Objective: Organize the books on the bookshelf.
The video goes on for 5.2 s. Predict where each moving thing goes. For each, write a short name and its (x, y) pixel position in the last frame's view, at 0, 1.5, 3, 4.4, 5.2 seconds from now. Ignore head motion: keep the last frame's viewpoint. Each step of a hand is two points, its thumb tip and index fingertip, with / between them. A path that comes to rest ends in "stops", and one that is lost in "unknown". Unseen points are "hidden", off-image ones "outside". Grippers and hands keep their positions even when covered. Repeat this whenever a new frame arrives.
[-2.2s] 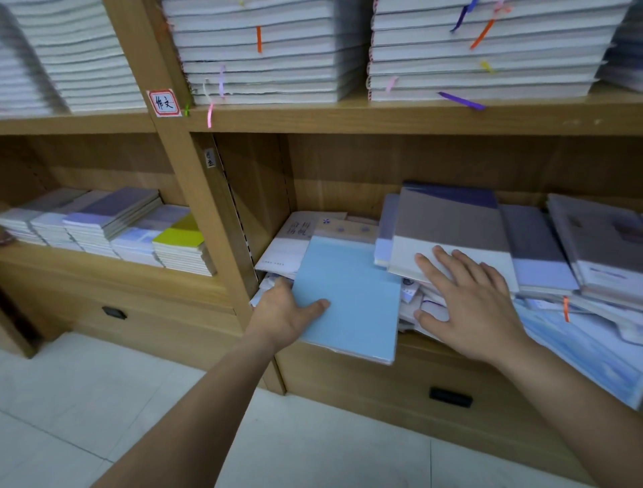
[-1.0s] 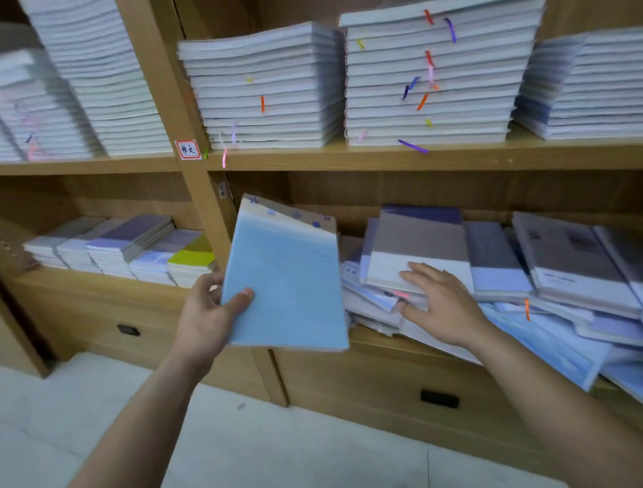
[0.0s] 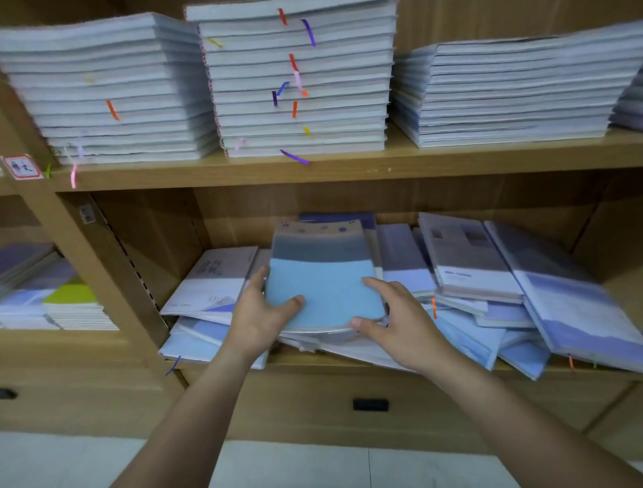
light blue notebook with dotted cream band: (323, 272) (314, 260) (342, 255) (348, 255) (348, 255)
left hand: (304, 298)/(283, 268) (286, 280)/(265, 267) (336, 301)/(307, 266) (233, 335)/(221, 306) (182, 307)/(171, 300)
right hand: (351, 316)/(363, 275) (377, 299)/(360, 272) (376, 294)/(381, 266) (256, 313)/(262, 291) (267, 302)/(270, 284)

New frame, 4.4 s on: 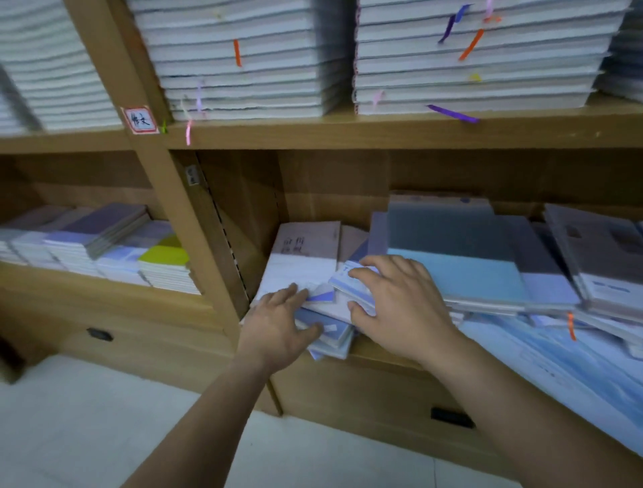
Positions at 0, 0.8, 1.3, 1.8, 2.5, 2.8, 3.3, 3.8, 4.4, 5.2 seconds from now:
small white notebook with Chinese title: (300, 261) (300, 269) (429, 262) (616, 245) (615, 244) (623, 252) stops
small blue TARGET notebook: (350, 280) (350, 280) (350, 280) (350, 280) (350, 280) (350, 280) (363, 279) (369, 291) (369, 299) (341, 307)
left hand: (322, 320)/(306, 286) (277, 284)/(265, 274) (386, 291)/(379, 265) (452, 298)/(434, 269) (431, 285)/(406, 253) (342, 293)/(323, 279) (346, 274)/(332, 271) (357, 286)/(343, 278) (350, 288)/(341, 290) (314, 291)/(310, 295)
right hand: (355, 301)/(357, 277) (368, 291)/(366, 270) (479, 305)/(485, 292) outside (608, 283)/(608, 265) (456, 298)/(449, 264) (436, 297)/(437, 264) (433, 305)/(441, 267) (428, 304)/(436, 262) (416, 297)/(428, 255)

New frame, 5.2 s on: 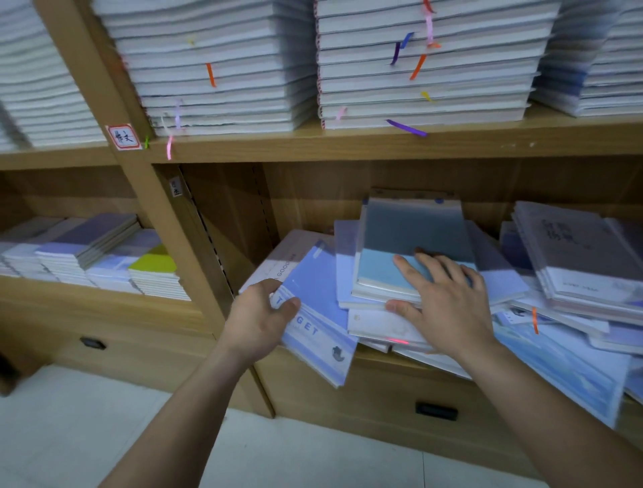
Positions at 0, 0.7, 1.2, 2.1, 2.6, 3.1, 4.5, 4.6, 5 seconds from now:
small blue TARGET notebook: (316, 307) (376, 277) (575, 250) (574, 243) (577, 246) (568, 240) stops
white LIVE A GOOD LIFE notebook: (285, 257) (285, 257) (285, 257) (285, 257) (285, 257) (285, 257) (305, 281) (303, 284) (307, 300)
left hand: (294, 293)/(290, 297) (340, 283)/(339, 287) (437, 302)/(417, 276) (427, 307)/(415, 275) (427, 310)/(416, 275) (397, 301)/(387, 268) (279, 296)/(250, 281) (275, 301)/(247, 286) (276, 318)/(247, 312)
right hand: (390, 296)/(402, 256) (423, 309)/(413, 303) (632, 272)/(632, 277) (570, 273)/(585, 250) (577, 288)/(595, 269) (546, 298)/(557, 268) (365, 331)/(380, 264) stops

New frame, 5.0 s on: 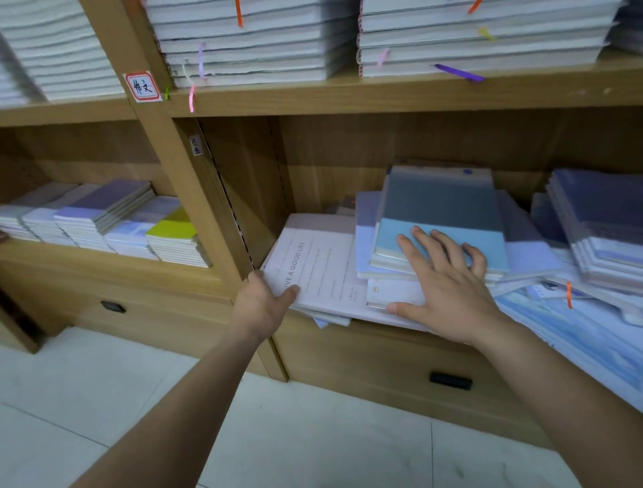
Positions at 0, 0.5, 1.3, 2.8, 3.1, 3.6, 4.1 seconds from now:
white LIVE A GOOD LIFE notebook: (327, 269) (323, 279) (323, 291) (324, 395) (604, 413) outside outside
left hand: (295, 285)/(266, 278) (273, 296)/(253, 296) (282, 291)/(264, 290) (185, 345)/(144, 327) (472, 359)/(429, 324) outside outside
right hand: (386, 300)/(403, 232) (382, 302)/(400, 233) (378, 302)/(398, 233) (468, 325)/(474, 253) outside outside outside

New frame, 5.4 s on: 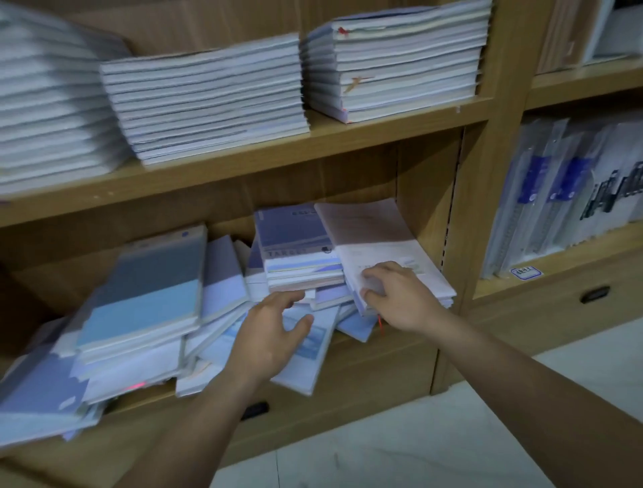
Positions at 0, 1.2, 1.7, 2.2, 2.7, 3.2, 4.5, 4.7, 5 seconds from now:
light blue notebook with dotted cream band: (149, 286) (149, 286) (149, 286) (149, 286) (149, 286) (149, 286) (107, 299) (102, 303) (101, 303)
large lavender notebook: (222, 278) (222, 278) (222, 278) (222, 278) (222, 278) (205, 285) (202, 299) (200, 299) (194, 304)
left hand: (310, 314)/(304, 290) (297, 280)/(293, 248) (302, 281)/(296, 243) (134, 352)/(131, 324) (141, 344)/(125, 309) (154, 334)/(146, 303) (153, 338)/(137, 304) (164, 336)/(154, 302) (158, 337)/(151, 310)
right hand: (364, 290)/(364, 273) (355, 286)/(355, 256) (345, 286)/(354, 255) (241, 329)/(249, 297) (233, 298)/(247, 279) (220, 310)/(230, 294) (226, 308)/(248, 297) (221, 305)/(250, 303) (212, 312)/(231, 314)

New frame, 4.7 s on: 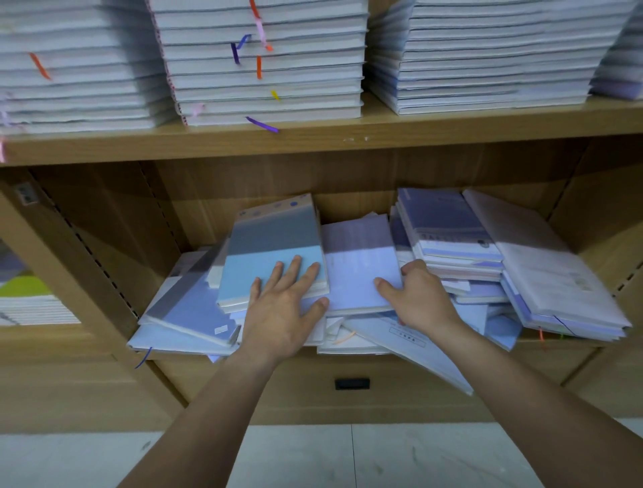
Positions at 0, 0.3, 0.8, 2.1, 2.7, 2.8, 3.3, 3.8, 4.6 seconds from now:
light blue notebook with dotted cream band: (273, 248) (270, 247) (256, 250) (254, 255) stops
large lavender notebook: (357, 265) (355, 268) (354, 261) (409, 289) (452, 285) (466, 284) (475, 296) (486, 260) (559, 256)
left hand: (325, 293)/(314, 257) (317, 292)/(307, 264) (308, 288)/(290, 268) (300, 296)/(292, 263) (373, 286)/(354, 249) (404, 282)/(380, 236) (415, 301)/(383, 266) (438, 263)/(409, 254) (563, 308)/(505, 251)
right hand: (376, 276)/(402, 280) (370, 280)/(385, 287) (404, 254)/(401, 245) (499, 275)/(482, 256) (558, 275)/(544, 250) (564, 276)/(559, 252) (564, 274)/(572, 272) (555, 286)/(585, 244) (608, 277)/(613, 260)

